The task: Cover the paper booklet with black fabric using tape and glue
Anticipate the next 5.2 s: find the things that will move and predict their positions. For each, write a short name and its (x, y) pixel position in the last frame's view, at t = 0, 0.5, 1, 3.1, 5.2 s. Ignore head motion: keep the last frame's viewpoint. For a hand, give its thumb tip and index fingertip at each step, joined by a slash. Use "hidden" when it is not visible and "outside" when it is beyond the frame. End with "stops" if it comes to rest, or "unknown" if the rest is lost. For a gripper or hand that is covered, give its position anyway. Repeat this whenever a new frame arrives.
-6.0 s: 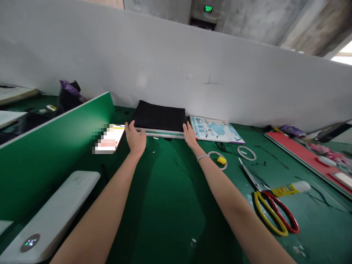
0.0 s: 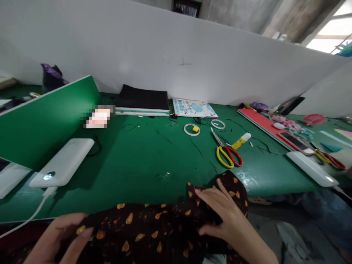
maroon fabric with yellow leaf print: (159, 227) (162, 205) (165, 179) (164, 117) hidden

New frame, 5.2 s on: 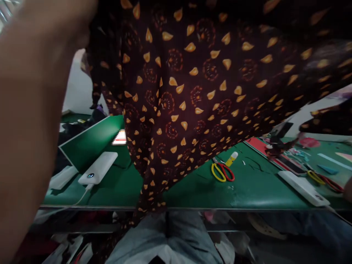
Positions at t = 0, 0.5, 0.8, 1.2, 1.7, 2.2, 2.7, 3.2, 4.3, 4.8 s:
maroon fabric with yellow leaf print: hidden hidden (216, 186) (176, 191) (175, 188) (168, 187) (170, 183) (170, 183) (175, 182) (177, 184)
red and yellow scissors: (221, 169) (221, 169) (221, 169) (221, 169) (221, 169) (221, 169) (214, 159) (232, 169) (245, 173) (245, 173)

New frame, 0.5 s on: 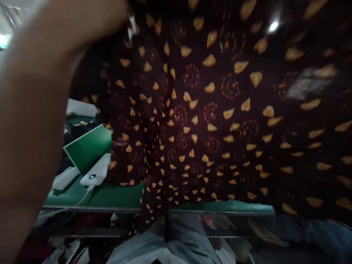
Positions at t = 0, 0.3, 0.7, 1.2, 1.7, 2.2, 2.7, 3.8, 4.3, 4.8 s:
maroon fabric with yellow leaf print: hidden (215, 188) (176, 194) (175, 191) (168, 189) (170, 185) (170, 185) (175, 185) (177, 187) (174, 176)
red and yellow scissors: (212, 157) (212, 157) (212, 157) (212, 157) (212, 157) (210, 159) (228, 170) (244, 176) stops

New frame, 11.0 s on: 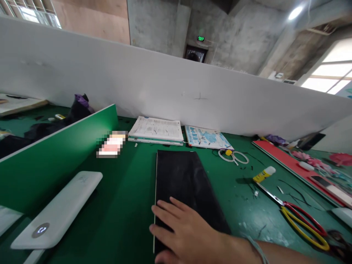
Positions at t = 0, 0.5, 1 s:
black fabric-covered booklet: (187, 197) (186, 198) (196, 171)
right hand: (157, 249)/(152, 214) (142, 212)/(157, 203) (221, 134)/(208, 151)

